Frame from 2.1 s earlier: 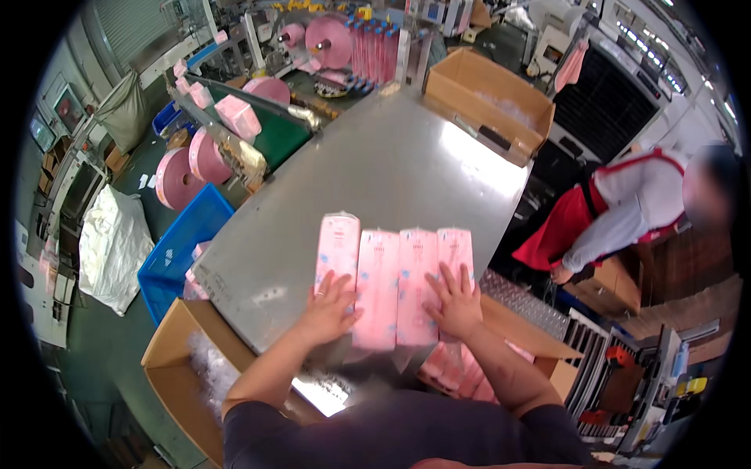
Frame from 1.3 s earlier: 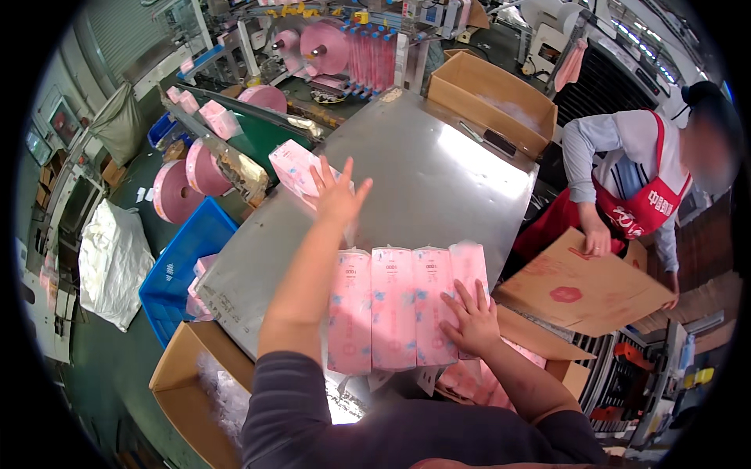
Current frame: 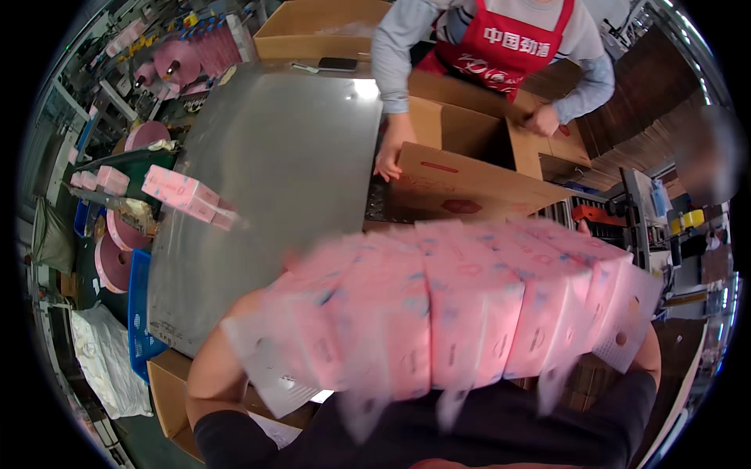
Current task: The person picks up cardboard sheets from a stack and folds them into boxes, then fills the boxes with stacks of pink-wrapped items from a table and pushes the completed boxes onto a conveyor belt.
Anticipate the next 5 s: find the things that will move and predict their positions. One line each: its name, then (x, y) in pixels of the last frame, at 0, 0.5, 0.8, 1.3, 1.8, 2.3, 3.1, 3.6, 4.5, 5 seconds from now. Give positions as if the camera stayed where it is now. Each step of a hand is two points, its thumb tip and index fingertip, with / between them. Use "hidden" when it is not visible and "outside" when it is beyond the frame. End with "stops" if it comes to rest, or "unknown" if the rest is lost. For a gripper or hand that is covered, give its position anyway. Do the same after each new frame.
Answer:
row of pink-wrapped packs: (446, 307) (461, 291) (477, 289) (471, 287) (471, 287) (475, 284) hidden hidden hidden hidden
brown cardboard box: (404, 275) (404, 275) (404, 275) (491, 289) (519, 289) (496, 287) (589, 246) (612, 246) (661, 307) hidden
left hand: (293, 260)/(311, 246) (423, 299)/(403, 262) (438, 323)/(443, 288) (382, 290)/(351, 266) (450, 362)/(458, 322) (419, 283)/(390, 258) (540, 243)/(526, 235) (503, 280)/(493, 287) (444, 267)/(446, 271) (454, 316)/(440, 285)
right hand: (517, 234)/(500, 239) (517, 285)/(517, 280) (521, 297)/(528, 275) (513, 291)/(518, 269) (484, 315)/(498, 282) (501, 297)/(520, 274) (574, 252)/(580, 242) (597, 258)/(602, 251) (670, 413)/(671, 416) (687, 330)/(681, 328)

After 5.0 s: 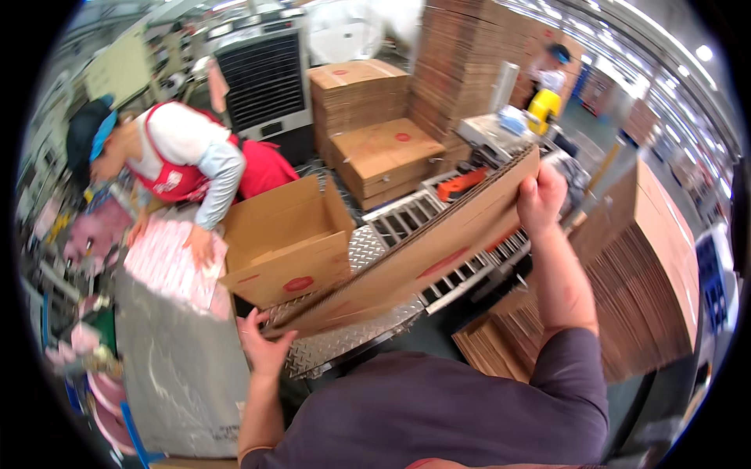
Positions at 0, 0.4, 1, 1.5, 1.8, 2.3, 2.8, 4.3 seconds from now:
brown cardboard box: (417, 258) (359, 307) (350, 274) (376, 286) (353, 303) (350, 290) (346, 297) (329, 301)
left hand: (292, 333)/(259, 311) (304, 345)/(292, 342) (375, 349)/(370, 345) (372, 315)/(352, 287) (333, 321)/(301, 306) (271, 322)/(303, 323) (291, 321)/(283, 317) outside
right hand: (508, 177)/(520, 184) (419, 277)/(411, 259) (413, 272)/(398, 266) (373, 237)/(360, 223) (389, 260)/(375, 243) (427, 251)/(413, 250) (335, 316)/(328, 291) (397, 292)/(395, 289)

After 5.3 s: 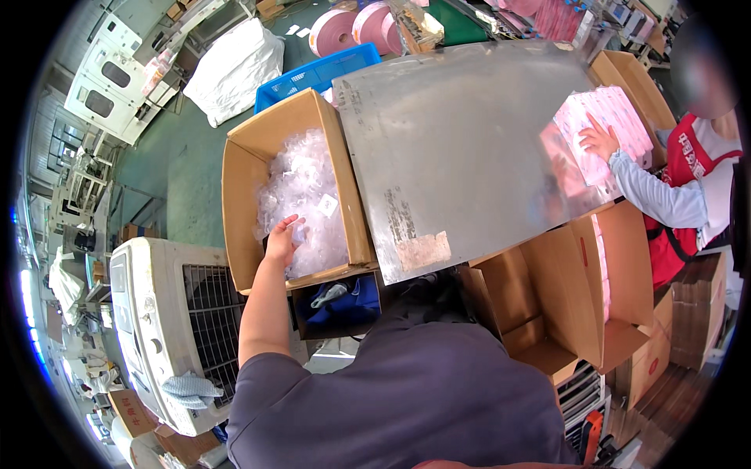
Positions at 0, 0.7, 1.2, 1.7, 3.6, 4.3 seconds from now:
brown cardboard box: (537, 305) (524, 304) (524, 312) (534, 315) (552, 291) (552, 291)
small clear plastic packet: (298, 231) (330, 212) (531, 332) hidden hidden hidden
left hand: (296, 223)/(296, 217) (335, 205)/(335, 189) (524, 311)/(524, 304) (499, 304)/(501, 288) (548, 184)/(553, 155) (514, 190)/(523, 169)
right hand: (531, 376)/(533, 373) (525, 375)/(526, 370) (521, 370)/(529, 372) (518, 382)/(518, 380) (630, 299)/(635, 289) (588, 168)/(629, 137)

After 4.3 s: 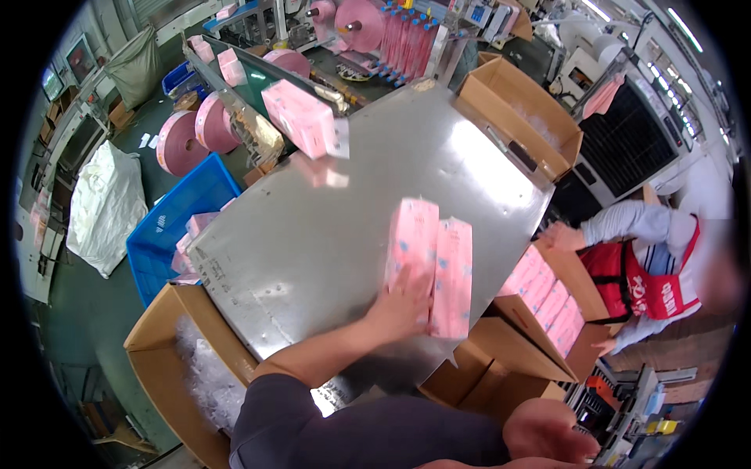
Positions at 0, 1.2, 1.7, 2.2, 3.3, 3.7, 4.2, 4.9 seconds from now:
row of pink-wrapped packs: (429, 267) (434, 277) (417, 273) (418, 299) (399, 293) (540, 369) (492, 389) (463, 376)
left hand: (431, 321)/(433, 291) (397, 160)/(377, 133) (358, 291)/(350, 262) (357, 291)/(333, 276) (300, 257)/(309, 254) (396, 269)/(417, 263) (448, 371)/(450, 356) (418, 399)/(431, 384)
right hand: (523, 400)/(576, 390) (431, 320)/(440, 289) (433, 316)/(441, 285) (437, 334)/(443, 308) (485, 289)/(461, 285) (603, 360)/(582, 348) (518, 396)/(513, 397) (446, 421)/(443, 404)

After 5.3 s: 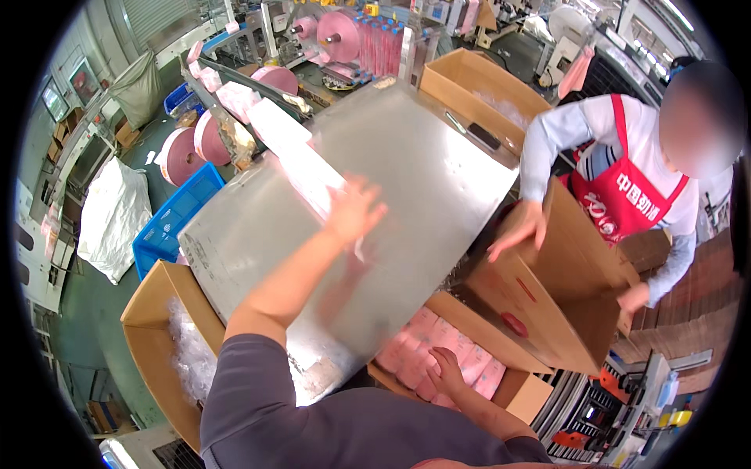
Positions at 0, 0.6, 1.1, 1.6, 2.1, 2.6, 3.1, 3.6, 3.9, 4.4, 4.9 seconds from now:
row of pink-wrapped packs: (319, 188) (342, 236) (321, 206) (312, 197) (322, 200) (262, 255) (277, 238) (288, 236) (326, 273) (542, 438) (544, 418)
left hand: (386, 219)/(379, 200) (353, 160)/(340, 148) (334, 136)/(320, 130) (351, 165)/(340, 141) (332, 240)/(324, 230) (314, 290)/(303, 249) (318, 164)/(310, 159) (236, 267)/(246, 259) (248, 250)/(276, 255) (410, 302)/(420, 325) (441, 379)/(447, 340)
right hand: (426, 370)/(430, 351) (397, 273)/(414, 241) (387, 247)/(397, 223) (389, 245)/(397, 221) (390, 233)/(399, 211) (371, 299)/(379, 267) (397, 281)/(413, 249) (433, 277)/(428, 271) (420, 273)/(404, 270) (573, 393)/(557, 389) (522, 412)/(521, 412)

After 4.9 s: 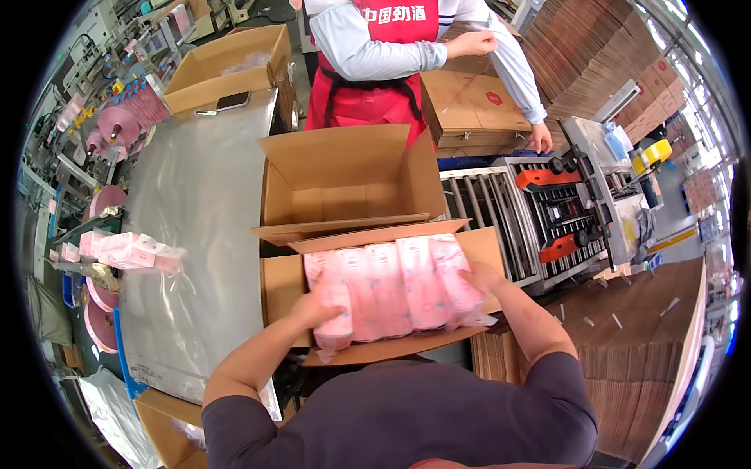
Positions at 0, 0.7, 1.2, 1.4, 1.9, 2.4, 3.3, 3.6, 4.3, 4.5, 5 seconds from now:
brown cardboard box: (385, 293) (385, 293) (399, 290) (392, 282) (411, 284) (533, 218) (579, 214) (579, 214) (579, 214) hidden hidden
row of pink-wrapped packs: (393, 290) (408, 283) (401, 286) (401, 286) hidden hidden hidden hidden hidden hidden hidden
flat cardboard box sheet: hidden hidden hidden hidden hidden hidden (689, 346) (690, 368) (586, 331) (463, 320) (415, 300)
left hand: (341, 310)/(320, 275) (340, 310)/(321, 284) (373, 364)/(372, 319) (358, 303)/(334, 263) (333, 292)/(320, 279) (451, 240)/(438, 236) (385, 313)/(374, 309) (357, 308)/(349, 303) (372, 340)/(351, 291) (322, 341)/(300, 333) (328, 344)/(323, 327)
right hand: (455, 276)/(459, 275) (454, 294)/(451, 269) (432, 283)/(441, 260) (434, 257)/(437, 240) (435, 298)/(445, 276) (519, 223)/(526, 211) (578, 272)/(589, 260) (671, 367)/(683, 369) (609, 375)/(656, 359) (600, 277)/(602, 265) (462, 269)/(464, 253)

